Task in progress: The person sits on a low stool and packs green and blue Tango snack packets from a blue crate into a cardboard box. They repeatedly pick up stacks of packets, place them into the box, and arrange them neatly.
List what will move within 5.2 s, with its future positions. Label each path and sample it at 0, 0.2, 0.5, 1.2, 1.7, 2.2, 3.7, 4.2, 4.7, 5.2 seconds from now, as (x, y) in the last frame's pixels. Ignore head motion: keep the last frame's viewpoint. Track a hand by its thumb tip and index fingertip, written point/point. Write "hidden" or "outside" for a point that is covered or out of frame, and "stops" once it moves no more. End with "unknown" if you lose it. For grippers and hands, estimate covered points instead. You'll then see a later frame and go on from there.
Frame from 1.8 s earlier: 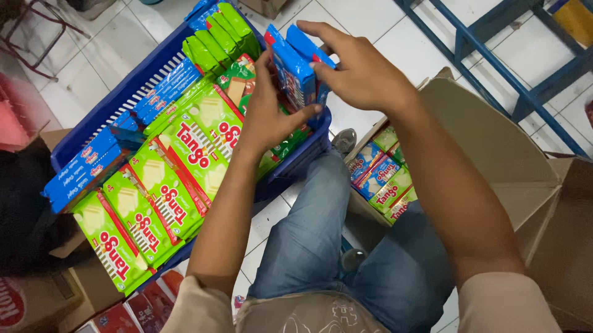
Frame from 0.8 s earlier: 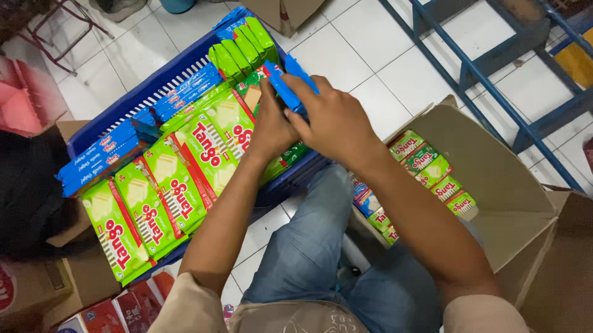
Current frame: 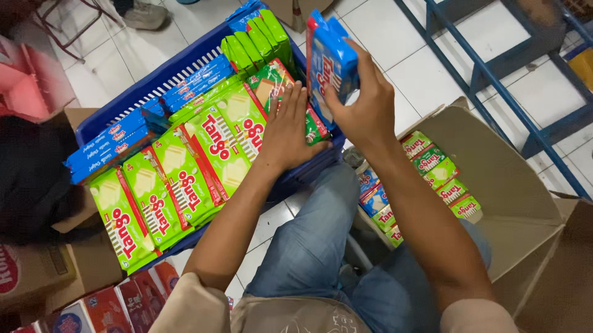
stack of blue Tango packets: (331, 65) (319, 65) (312, 58) (292, 46) (291, 47) (288, 55) (306, 67) (310, 70) (307, 72) (307, 80)
left hand: (331, 143)/(305, 89) (330, 142)/(302, 87) (330, 141)/(304, 90) (328, 142)/(303, 92) (328, 142)/(300, 90) (326, 141)/(301, 86) (330, 114)/(323, 78) (337, 108)/(320, 82) (346, 121)/(323, 90) (341, 127)/(306, 75)
right hand: (324, 83)/(346, 44) (317, 86)/(329, 50) (313, 82)/(321, 36) (291, 66)/(298, 9) (290, 64)/(295, 4) (285, 82)/(298, 29) (310, 49)/(300, 36) (304, 50)/(319, 41) (318, 59)/(312, 59) (312, 62)/(306, 54)

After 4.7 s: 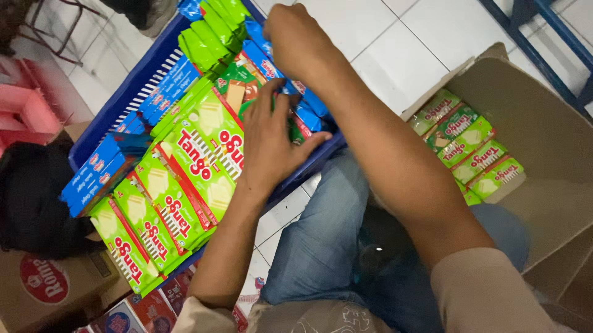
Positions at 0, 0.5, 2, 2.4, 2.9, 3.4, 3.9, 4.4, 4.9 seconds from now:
stack of blue Tango packets: (278, 76) (283, 80) (294, 93) (290, 109) (284, 110) (284, 125) (282, 102) (273, 94) (276, 91)
left hand: (332, 136)/(298, 99) (331, 137)/(277, 80) (329, 148)/(278, 94) (330, 148)/(275, 96) (326, 150)/(276, 94) (327, 148)/(274, 94) (325, 149)/(274, 95) stops
right hand: (292, 51)/(284, 52) (283, 59)/(276, 46) (317, 111)/(316, 97) (328, 148)/(319, 129) (324, 133)/(314, 132) (327, 147)/(316, 145) (301, 118)/(306, 96) (293, 103)/(295, 89) (304, 109)/(301, 91)

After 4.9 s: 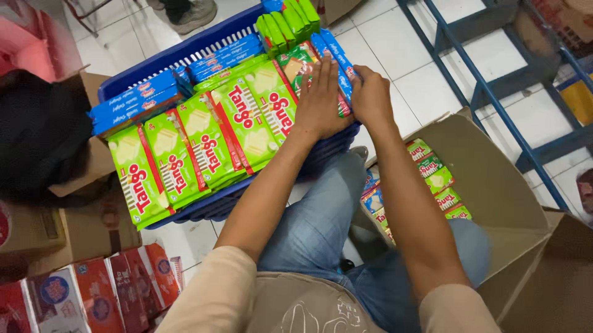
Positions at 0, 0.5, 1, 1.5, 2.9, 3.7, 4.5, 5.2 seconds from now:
stack of blue Tango packets: (335, 61) (338, 66) (358, 52) stops
blue plastic crate: (229, 113) (229, 113) (250, 106) (246, 112) (236, 94) stops
stack of green Tango packets: hidden hidden hidden hidden hidden (402, 254) (427, 209) (440, 220)
left hand: (356, 114)/(335, 62) (358, 117)/(337, 63) (106, 168)/(89, 158) (120, 172)/(113, 158) (93, 170)/(104, 153) (419, 194)/(425, 189) (415, 162)/(415, 153) (427, 179)/(423, 173)
right hand: (355, 77)/(353, 67) (360, 81)/(354, 73) (375, 88)/(367, 85) (364, 98)/(363, 95) (381, 99)/(389, 78) (375, 248)/(383, 247) (417, 210)/(429, 216) (429, 222)/(440, 233)

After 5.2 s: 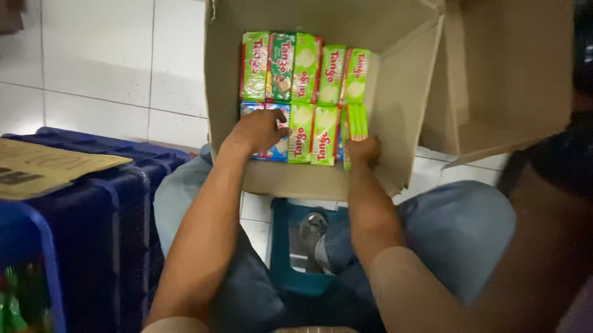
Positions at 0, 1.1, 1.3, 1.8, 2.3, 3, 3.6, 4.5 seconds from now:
stack of green Tango packets: (357, 128) outside outside outside outside outside outside outside
left hand: (287, 134)/(283, 127) outside outside outside outside outside outside outside
right hand: (347, 142)/(365, 140) outside outside outside outside outside outside outside

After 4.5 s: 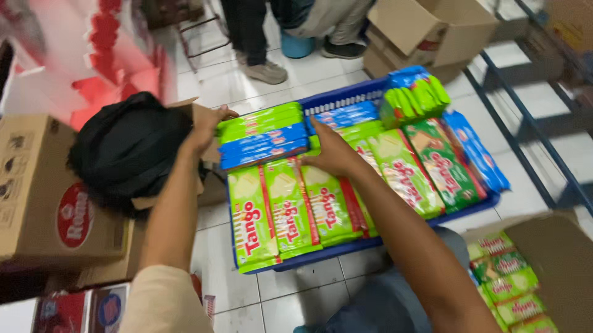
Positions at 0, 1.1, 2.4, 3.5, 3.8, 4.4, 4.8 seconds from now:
stack of green Tango packets: (261, 122) hidden hidden (239, 106) stops
stack of green Tango packets: hidden (493, 325) (522, 330) (337, 88) (338, 99) stops
left hand: (226, 106)/(238, 113) (571, 321)/(569, 310) (537, 325)/(505, 290) (328, 105)/(325, 72) (329, 117)/(328, 83) (318, 112)/(332, 82) (322, 113)/(329, 79)
right hand: (299, 164)/(310, 117) (502, 312)/(504, 310) (516, 332)/(511, 328) (357, 154)/(362, 139) stops

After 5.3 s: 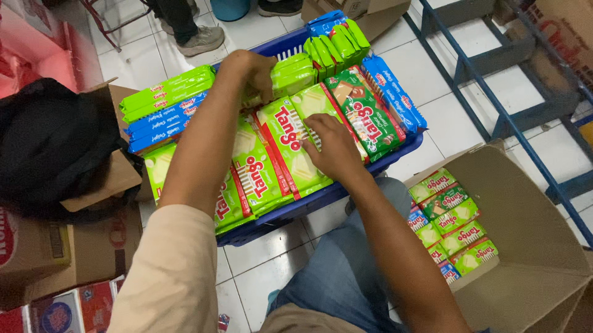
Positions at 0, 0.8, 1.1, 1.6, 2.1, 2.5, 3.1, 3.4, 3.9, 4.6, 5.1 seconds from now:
stack of green Tango packets: (281, 79) (285, 83) (277, 86) (280, 86) (268, 93) (270, 89) hidden hidden hidden (236, 64) (236, 64)
stack of green Tango packets: (465, 250) (465, 250) (465, 250) (465, 250) (465, 250) (465, 250) (465, 250) (465, 250) (427, 208) (484, 200) outside
left hand: (267, 105)/(274, 63) (296, 90)/(288, 76) (294, 95)/(287, 82) (297, 93)/(289, 82) (284, 77)/(272, 85) (312, 70)/(289, 63) (499, 205)/(501, 195) (456, 182)/(466, 171) (440, 177)/(449, 180) (389, 203)/(396, 190) (207, 111)/(182, 65)
right hand: (302, 141)/(304, 123) (296, 151)/(296, 128) (291, 153)/(293, 129) (290, 150)/(293, 127) (293, 154)/(295, 130) (304, 149)/(299, 131) (438, 223)/(436, 223) (426, 220)/(434, 221) (411, 210)/(418, 220) (480, 208)/(490, 192) (278, 25)/outside

